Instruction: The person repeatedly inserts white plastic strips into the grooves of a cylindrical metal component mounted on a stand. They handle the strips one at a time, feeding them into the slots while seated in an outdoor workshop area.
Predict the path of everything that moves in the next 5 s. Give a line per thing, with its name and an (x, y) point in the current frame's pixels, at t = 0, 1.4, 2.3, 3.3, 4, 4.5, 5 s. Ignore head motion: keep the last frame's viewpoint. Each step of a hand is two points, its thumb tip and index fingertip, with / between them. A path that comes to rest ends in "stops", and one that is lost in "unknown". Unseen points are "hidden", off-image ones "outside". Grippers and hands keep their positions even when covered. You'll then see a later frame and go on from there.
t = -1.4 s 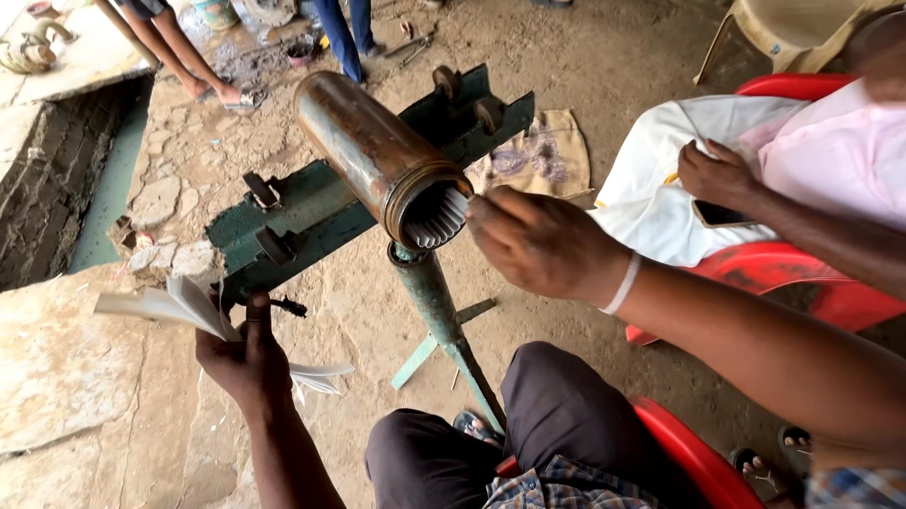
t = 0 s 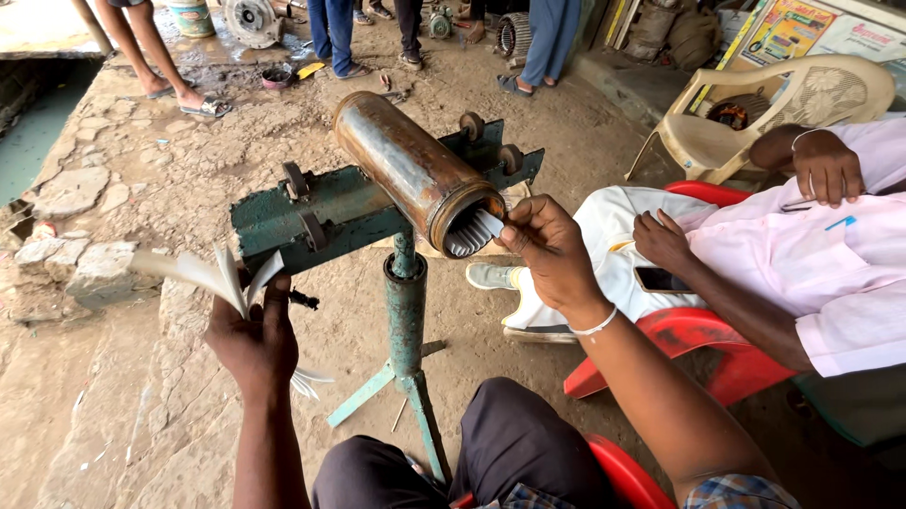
bundle of white plastic strips: (219, 280) (244, 328) (422, 379) (502, 363) (475, 302) (426, 290) (314, 287)
white plastic strip: hidden hidden hidden hidden (518, 375) (503, 327) (492, 215)
green swivel stand cradle with rollers: (382, 201) (389, 180) (393, 209) stops
left hand: (280, 276)/(255, 264) (289, 313)/(260, 297) (448, 388)/(453, 413) (483, 375)/(490, 348) (480, 322)/(476, 288) (457, 311)/(454, 306) (386, 297)/(386, 291)
right hand: (506, 233)/(514, 220) (424, 227)/(519, 193) (452, 383)/(442, 361) (491, 365)/(499, 362) (488, 335)/(497, 318) (496, 342)/(469, 315) (547, 242)/(509, 213)

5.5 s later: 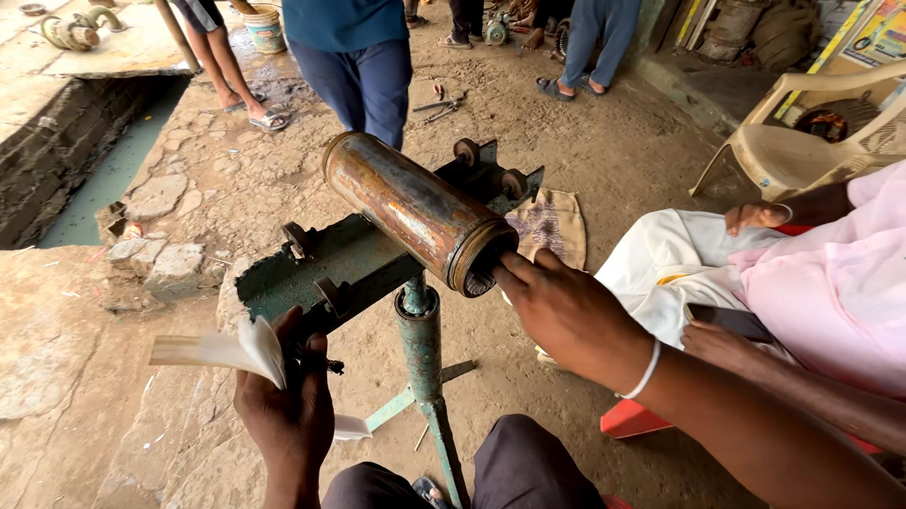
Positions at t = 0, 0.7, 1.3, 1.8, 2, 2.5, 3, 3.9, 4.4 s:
bundle of white plastic strips: (243, 351) (267, 340) (269, 331) (272, 325) (265, 321) (247, 320) (251, 312) (269, 309) (269, 310)
white plastic strip: (499, 265) (508, 271) (500, 271) (501, 274) (508, 283) (494, 278) stops
left hand: (317, 339)/(297, 318) (309, 337)/(298, 312) (284, 334)/(275, 309) (276, 333)/(274, 306) (273, 330)/(271, 306) (260, 325)/(262, 305) (261, 323)/(259, 300) (269, 323)/(269, 298) (265, 325)/(268, 294)
right hand: (534, 306)/(505, 266) (518, 296)/(518, 280) (507, 299)/(505, 281) (509, 311)/(513, 283) (525, 325)/(525, 299) (501, 313)/(504, 288) (499, 310)/(500, 287) (499, 296)/(505, 284) (504, 287)/(515, 274)

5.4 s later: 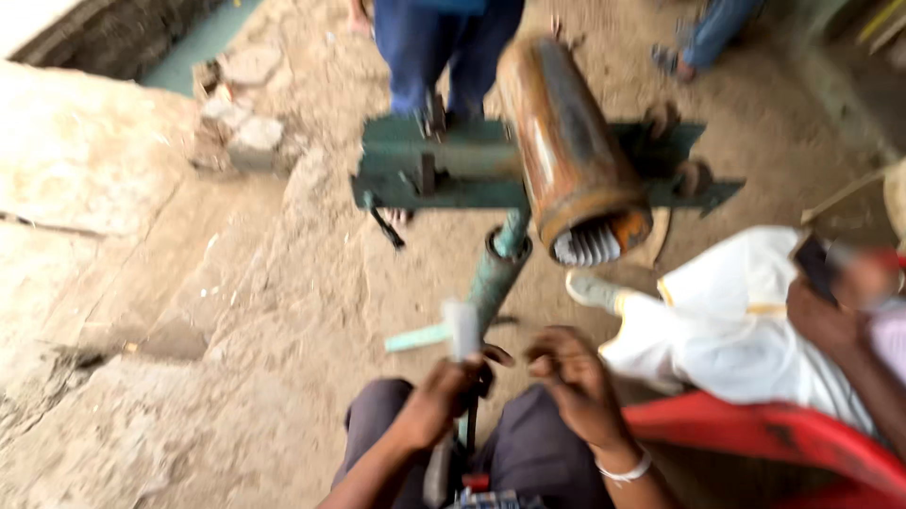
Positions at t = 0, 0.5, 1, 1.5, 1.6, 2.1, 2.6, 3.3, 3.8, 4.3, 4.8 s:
bundle of white plastic strips: (462, 336) (503, 372) (524, 378) (515, 366) (506, 359) (495, 337) (580, 375) (560, 364) (341, 281) (357, 223) (344, 206)
white plastic strip: hidden hidden hidden (545, 359) (541, 358) (537, 378) hidden hidden hidden hidden (676, 239)
green swivel stand cradle with rollers: (531, 164) (531, 164) (531, 164) (531, 164) (531, 164) (531, 164) (531, 164) (531, 164) (531, 164) (508, 188) (511, 180)
left hand: (467, 368)/(482, 363) (522, 401)/(513, 427) (533, 413)/(530, 422) (526, 400)/(533, 415) (523, 392)/(529, 415) (519, 388)/(514, 358) (546, 368)/(558, 356) (538, 341)/(562, 316) (412, 271)/(412, 236) (402, 259)/(409, 243) (391, 248)/(401, 237)
right hand: (542, 361)/(544, 343) (533, 382)/(527, 383) (534, 381)/(529, 386) (537, 376)/(527, 377) (545, 371)/(529, 372) (535, 388)/(549, 390) (570, 376)/(561, 361) (591, 372)/(577, 342) (680, 264)/(642, 222) (667, 272)/(650, 233) (676, 286)/(684, 257)

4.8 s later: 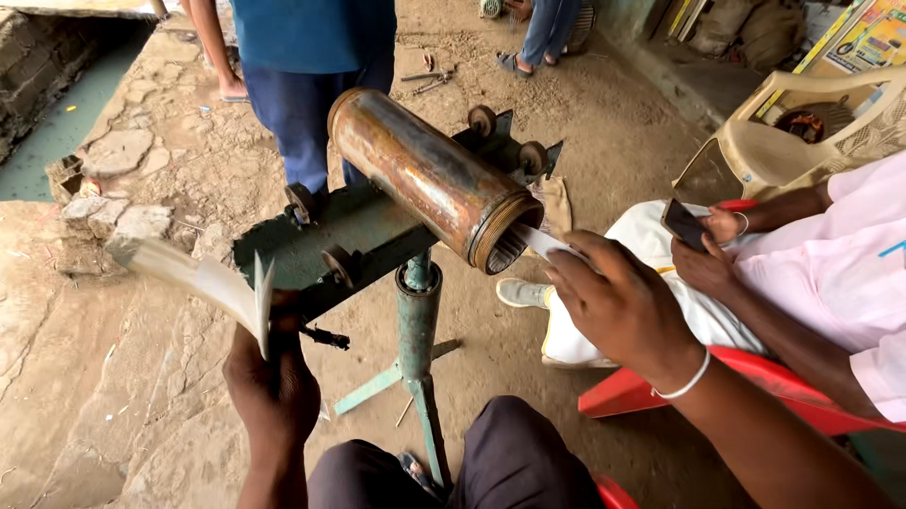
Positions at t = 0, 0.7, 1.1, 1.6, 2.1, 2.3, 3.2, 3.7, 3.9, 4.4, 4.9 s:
bundle of white plastic strips: (219, 290) (217, 286) (219, 278) (211, 273) (213, 272) (221, 264) (207, 254) (200, 253) (210, 251) (224, 283) (245, 267)
white plastic strip: (545, 245) (528, 255) (533, 264) (530, 262) (517, 272) (512, 261) (510, 263) (512, 250) (530, 252) stops
green swivel stand cradle with rollers: (396, 219) (393, 219) (396, 220) (393, 217) (396, 228) (399, 225) (405, 214) (401, 211) (409, 204) (410, 219) (410, 220)
left hand: (282, 319)/(292, 304) (272, 313)/(283, 298) (269, 308)/(279, 294) (266, 306)/(274, 290) (262, 308)/(269, 293) (265, 304)/(271, 291) (260, 290)/(265, 276) (259, 284)/(266, 269) (267, 284)/(275, 274) (279, 294)/(285, 278) (270, 295)/(279, 281)
right hand: (556, 286)/(554, 259) (553, 293)/(548, 271) (553, 303)/(551, 280) (561, 313)/(556, 283) (543, 321)/(540, 291) (530, 300)/(526, 277) (523, 283)/(521, 262) (530, 263)/(535, 248) (541, 260)/(546, 239) (538, 268)/(536, 257) (547, 269)/(550, 240)

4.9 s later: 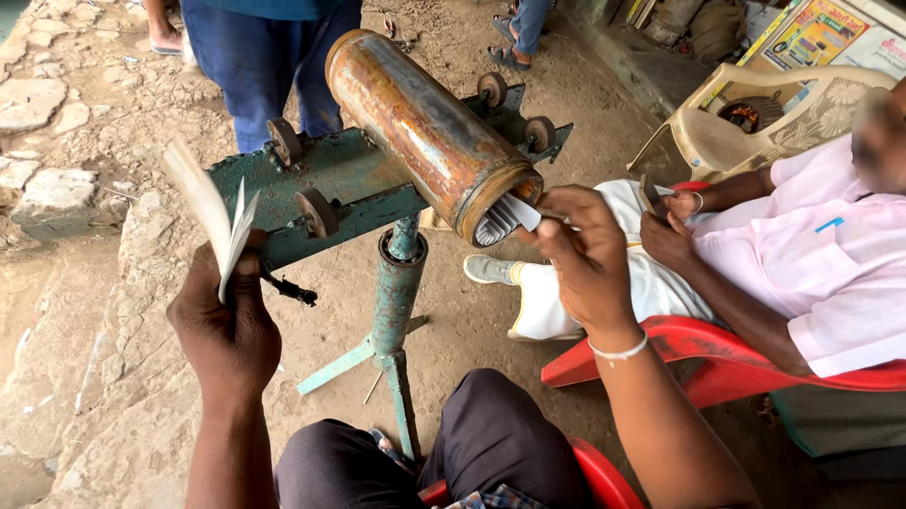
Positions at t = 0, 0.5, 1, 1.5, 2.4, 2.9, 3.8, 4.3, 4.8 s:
rusty metal cylinder (motor stator): (432, 136) (432, 136) (432, 136) (437, 144) (466, 151) stops
bundle of white plastic strips: (215, 219) (184, 239) (189, 226) (166, 260) hidden hidden (460, 388) (456, 370) (528, 426)
green swivel stand cradle with rollers: (389, 181) (381, 176) (377, 175) (392, 176) (414, 191) stops
left hand: (246, 252)/(255, 237) (245, 253)/(248, 231) (244, 258)/(242, 237) (235, 274)/(231, 248) (325, 335)/(324, 333) unknown
right hand: (545, 227)/(547, 198) (543, 229)/(547, 203) (539, 222)/(545, 199) (427, 242)/(489, 188) (615, 261)/(689, 237) (678, 321)/(684, 310) (498, 403)/(492, 410) (516, 372)/(502, 376) (511, 400)/(523, 387)

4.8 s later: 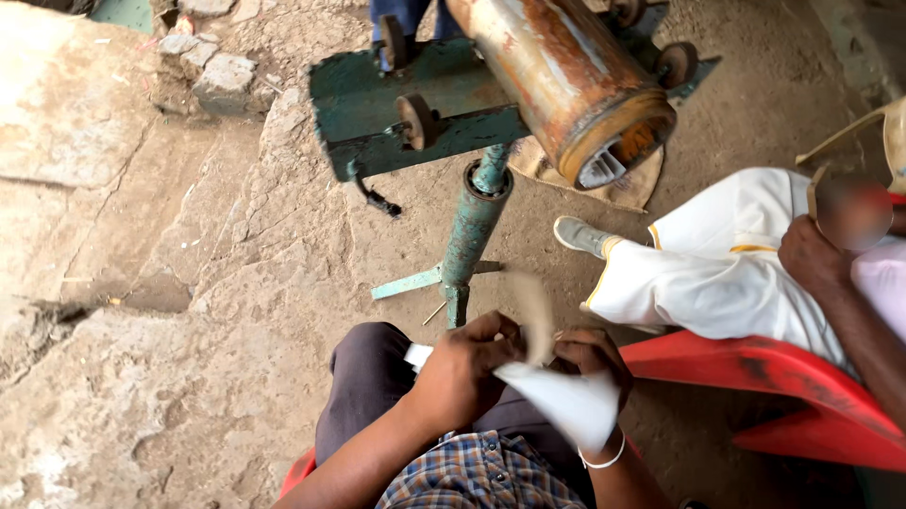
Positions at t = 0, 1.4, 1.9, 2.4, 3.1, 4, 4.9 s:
bundle of white plastic strips: (545, 385) (484, 302) (518, 296) (521, 292) (244, 116) (259, 109) (247, 95)
white plastic strip: hidden hidden hidden hidden (595, 145) hidden (617, 182)
left hand: (517, 373)/(534, 353) (468, 290)/(492, 276) (491, 288)/(516, 263) (485, 267)/(511, 249) (310, 150)/(319, 135) (325, 143)/(326, 123) (317, 134)/(323, 119)
right hand: (539, 355)/(555, 348) (527, 305)/(525, 287) (537, 323)/(543, 289) (533, 328)/(527, 287) (634, 220)/(608, 154) (614, 197)/(603, 163) (615, 227)/(628, 204)

